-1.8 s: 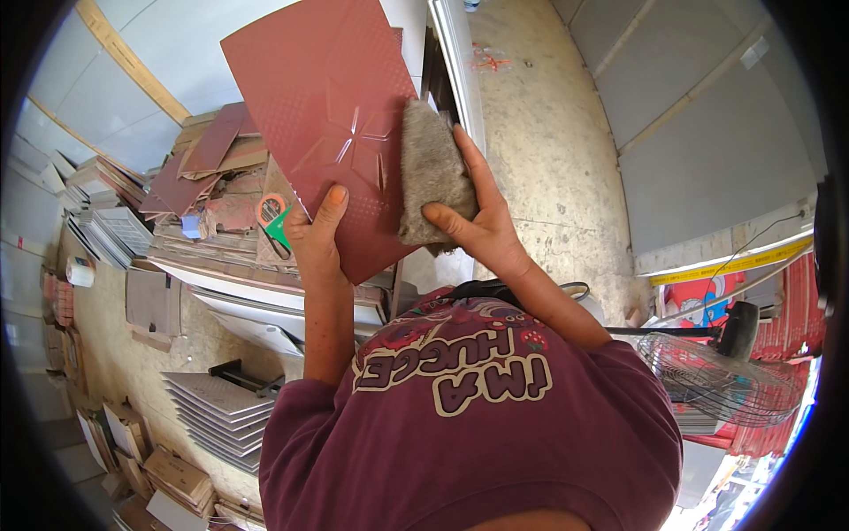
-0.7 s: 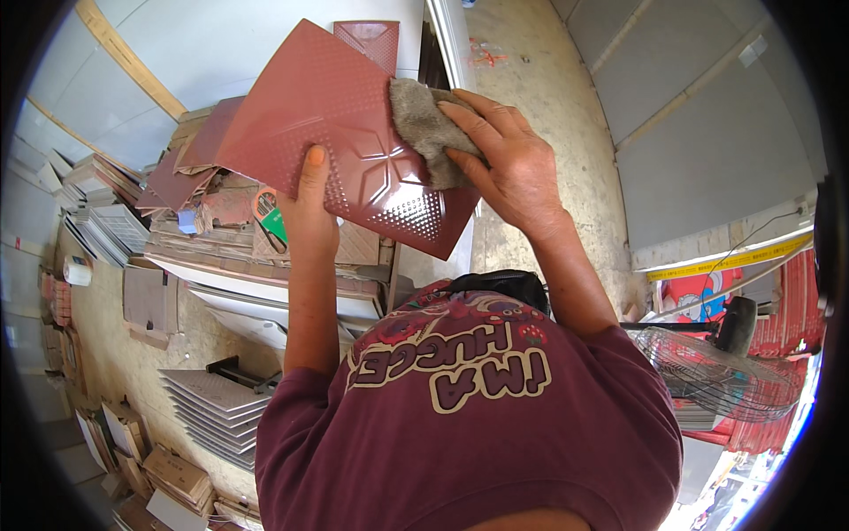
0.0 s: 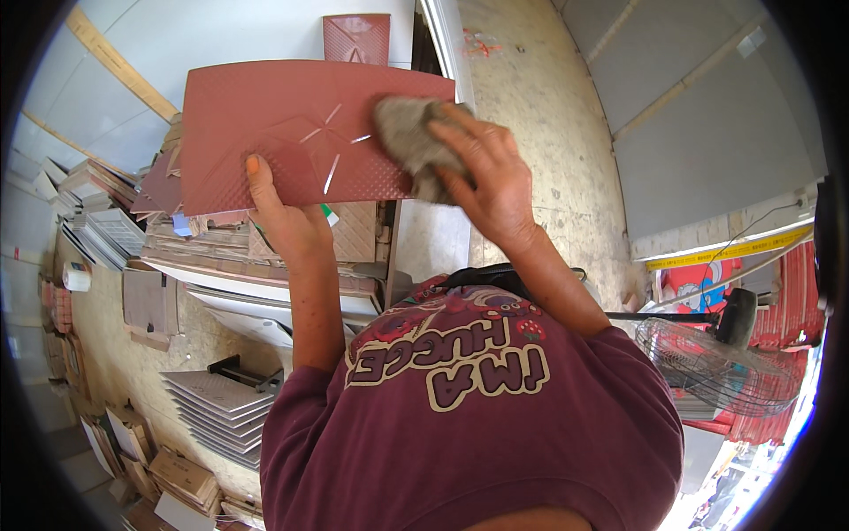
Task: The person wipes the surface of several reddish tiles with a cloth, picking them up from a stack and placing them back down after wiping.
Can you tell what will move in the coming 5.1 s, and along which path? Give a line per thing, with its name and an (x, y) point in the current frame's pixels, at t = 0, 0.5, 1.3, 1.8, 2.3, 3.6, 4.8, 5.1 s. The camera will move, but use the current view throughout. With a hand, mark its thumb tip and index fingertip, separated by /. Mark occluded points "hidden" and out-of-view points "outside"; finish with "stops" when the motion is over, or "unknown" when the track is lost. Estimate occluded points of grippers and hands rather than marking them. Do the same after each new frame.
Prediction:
reddish embossed tile: (318, 133) (325, 134) (381, 141) (388, 175) (399, 168) (383, 121) (484, 117) (488, 115)
grey-brown cloth: (418, 143) (453, 193) (506, 188) (515, 183) (571, 97) (384, 206) (546, 138) (564, 130)
left hand: (246, 161)/(258, 141) (303, 167)/(264, 149) (187, 220)/(243, 148) (284, 214)/(289, 178) (306, 220)/(305, 184) (310, 184)/(355, 164) (469, 244)/(447, 160) (405, 166)/(438, 135)
right hand: (445, 172)/(436, 127) (464, 144)/(441, 140) (512, 150)/(487, 134) (507, 156)/(491, 136) (540, 111)/(569, 70) (406, 266)/(361, 213) (550, 123)/(530, 105) (556, 126)/(545, 110)

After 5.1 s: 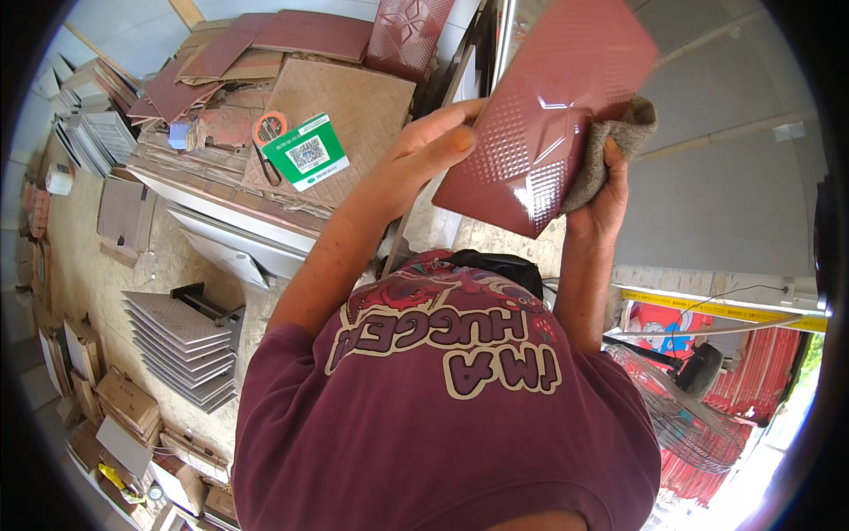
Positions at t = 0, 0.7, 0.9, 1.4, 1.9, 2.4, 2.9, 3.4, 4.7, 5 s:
reddish embossed tile: (554, 109) (499, 94) (472, 70) (425, 45) (450, 43) (307, 33) (205, 38) (250, 24) (294, 27) (297, 28)
grey-brown cloth: (613, 149) (576, 128) (545, 143) (569, 133) (449, 116) (413, 183) (401, 133) (393, 139) stops
left hand: (473, 132)/(500, 111) (434, 87)/(455, 78) (398, 70)/(419, 61) (372, 71)/(391, 58) (372, 95)/(400, 78) (242, 54)/(261, 41) (147, 60)/(162, 47) (224, 41)/(230, 37) (298, 43)/(298, 41) (303, 47)/(301, 45)
right hand: (608, 143)/(600, 123) (556, 131)/(555, 113) (515, 160)/(525, 129) (568, 134)/(598, 111) (465, 176)/(453, 87) (455, 198)/(425, 156) (401, 130)/(396, 100) (401, 137)/(396, 110) (405, 141)/(399, 113) (407, 141)/(401, 113)

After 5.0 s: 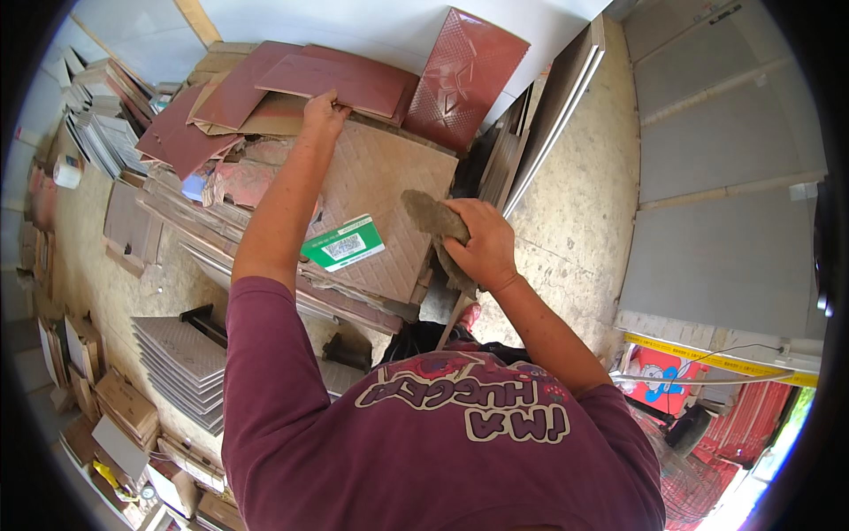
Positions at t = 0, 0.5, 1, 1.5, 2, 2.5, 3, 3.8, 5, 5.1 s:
reddish embossed tile: (332, 80) (342, 76) (352, 75) (351, 75) (356, 81) stops
reddish embossed tile: (244, 85) (244, 85) (244, 85) (244, 85) (244, 85) (242, 85) (243, 83) (233, 74) (573, 221) (590, 233)
grey-brown cloth: (438, 228) (439, 229) (437, 229) (439, 230) (439, 229) (440, 227) (440, 229) (438, 228) (545, 229) (556, 237)
left hand: (334, 88)/(331, 83) (338, 86)/(340, 82) (347, 86)/(350, 85) (352, 88)/(345, 103) (288, 89)/(295, 98) (244, 97)/(248, 97) (239, 98)/(250, 94) (219, 92)/(227, 87) (467, 245)/(455, 192) (483, 259)/(472, 202)
right hand: (451, 236)/(447, 205) (451, 237)/(448, 206) (451, 239)/(449, 206) (451, 238)/(448, 207) (451, 237)/(448, 206) (452, 237)/(449, 206) (453, 242)/(450, 207) (453, 240)/(449, 206) (583, 200)/(559, 175) (593, 208)/(571, 183)

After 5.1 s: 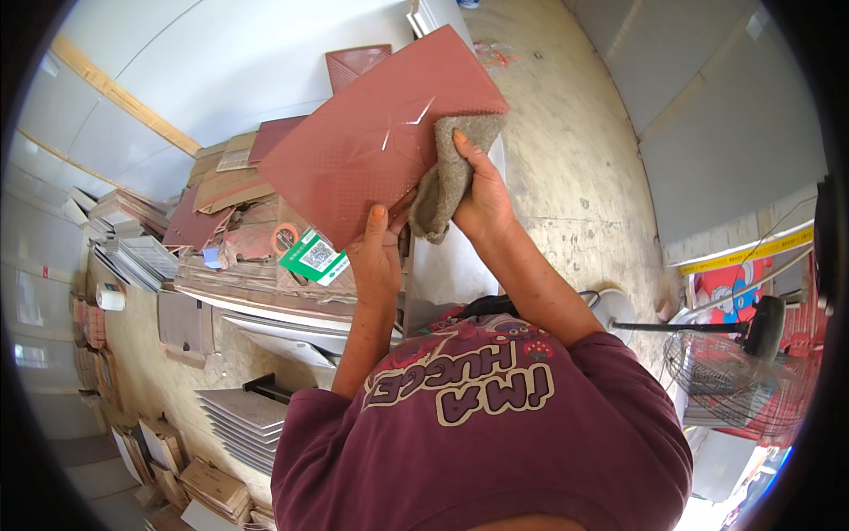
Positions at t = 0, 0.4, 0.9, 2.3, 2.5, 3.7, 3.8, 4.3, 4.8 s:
reddish embossed tile: (385, 135) (449, 149) (445, 195) (415, 196) (415, 194) (422, 210) (424, 211) (446, 203) (394, 186)
grey-brown cloth: (451, 170) (517, 165) (506, 181) (491, 166) (525, 138) (434, 122) (422, 130) (383, 176) (420, 189)
left hand: (379, 208)/(367, 175) (334, 220)/(371, 203) (401, 246)/(412, 222) (408, 251)/(413, 226) (408, 249)/(412, 228) (423, 253)/(428, 240) (428, 254)/(431, 241) (423, 259)/(424, 249) (406, 243)/(407, 223)
right hand: (459, 128)/(445, 123) (523, 132)/(512, 124) (494, 164)/(487, 148) (478, 156)/(478, 141) (520, 127)/(534, 110) (440, 158)/(445, 76) (434, 170)/(433, 85) (376, 231)/(330, 171) (436, 228)/(418, 158)

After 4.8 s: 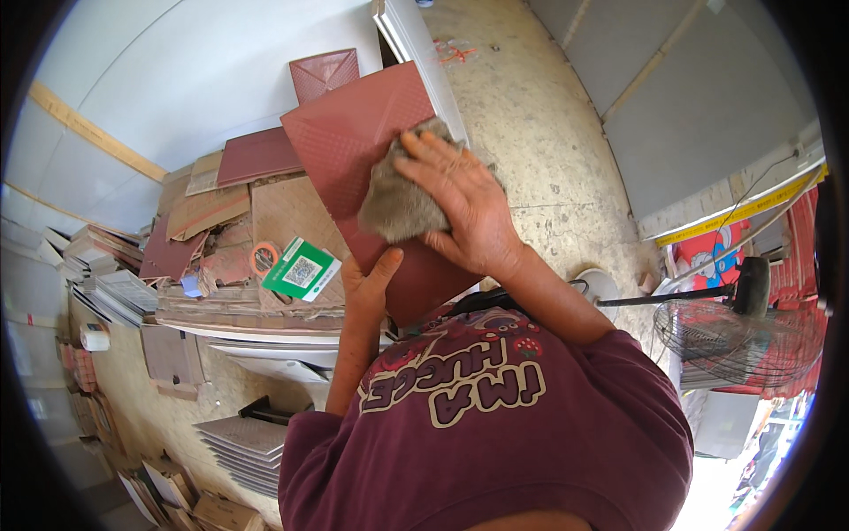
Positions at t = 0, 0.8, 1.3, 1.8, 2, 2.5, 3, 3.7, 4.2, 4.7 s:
reddish embossed tile: (378, 192) (405, 222) (371, 183) (374, 204) (342, 185) (360, 188) (322, 170) (296, 165) (324, 157) (359, 209)
grey-brown cloth: (405, 192) (391, 159) (389, 215) (395, 155) (406, 204) (400, 183) (390, 241) (441, 210) (469, 201) (498, 192)
left hand: (393, 250)/(391, 229) (403, 257)/(399, 230) (387, 264)/(362, 217) (365, 246)/(363, 223) (333, 225)/(333, 208) (347, 227)/(359, 219) (296, 223)/(322, 191) (282, 214)/(296, 182) (316, 229)/(333, 170) (273, 246)/(302, 207)
right hand: (423, 231)/(401, 162) (399, 204)/(365, 139) (404, 254)/(368, 201) (406, 181)/(401, 116) (421, 236)/(408, 172) (432, 203)/(398, 154) (421, 261)/(378, 220) (426, 213)/(431, 174) (465, 178)/(450, 159) (483, 178)/(467, 160)

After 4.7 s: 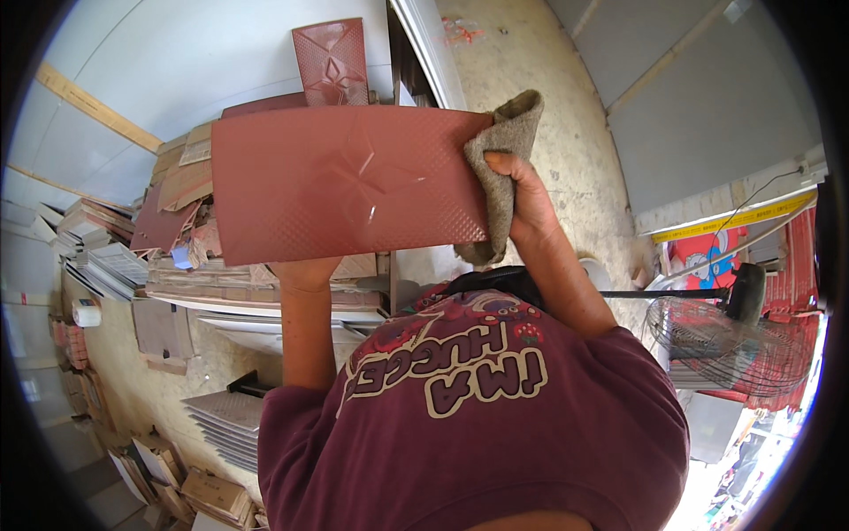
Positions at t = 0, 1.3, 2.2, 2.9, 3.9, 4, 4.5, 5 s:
reddish embossed tile: (356, 179) (412, 201) (402, 204) (395, 183) (421, 174) (421, 174) (419, 167) (426, 196)
grey-brown cloth: (501, 170) (496, 95) (370, 132) (497, 118) (506, 116) (519, 111) (402, 182) (394, 123)
left hand: (265, 215)/(297, 176) (321, 233)/(360, 191) (343, 220)/(377, 182) (342, 219)/(378, 183) (385, 210)/(392, 179) (384, 213)/(390, 179) (397, 205)/(392, 173) (409, 224)/(409, 188)
right hand: (488, 154)/(471, 136) (476, 107)/(465, 79) (396, 144)/(379, 92) (482, 103)/(487, 94) (486, 107)/(487, 94) (499, 100)/(502, 88) (412, 227)/(381, 166) (405, 153)/(387, 81)

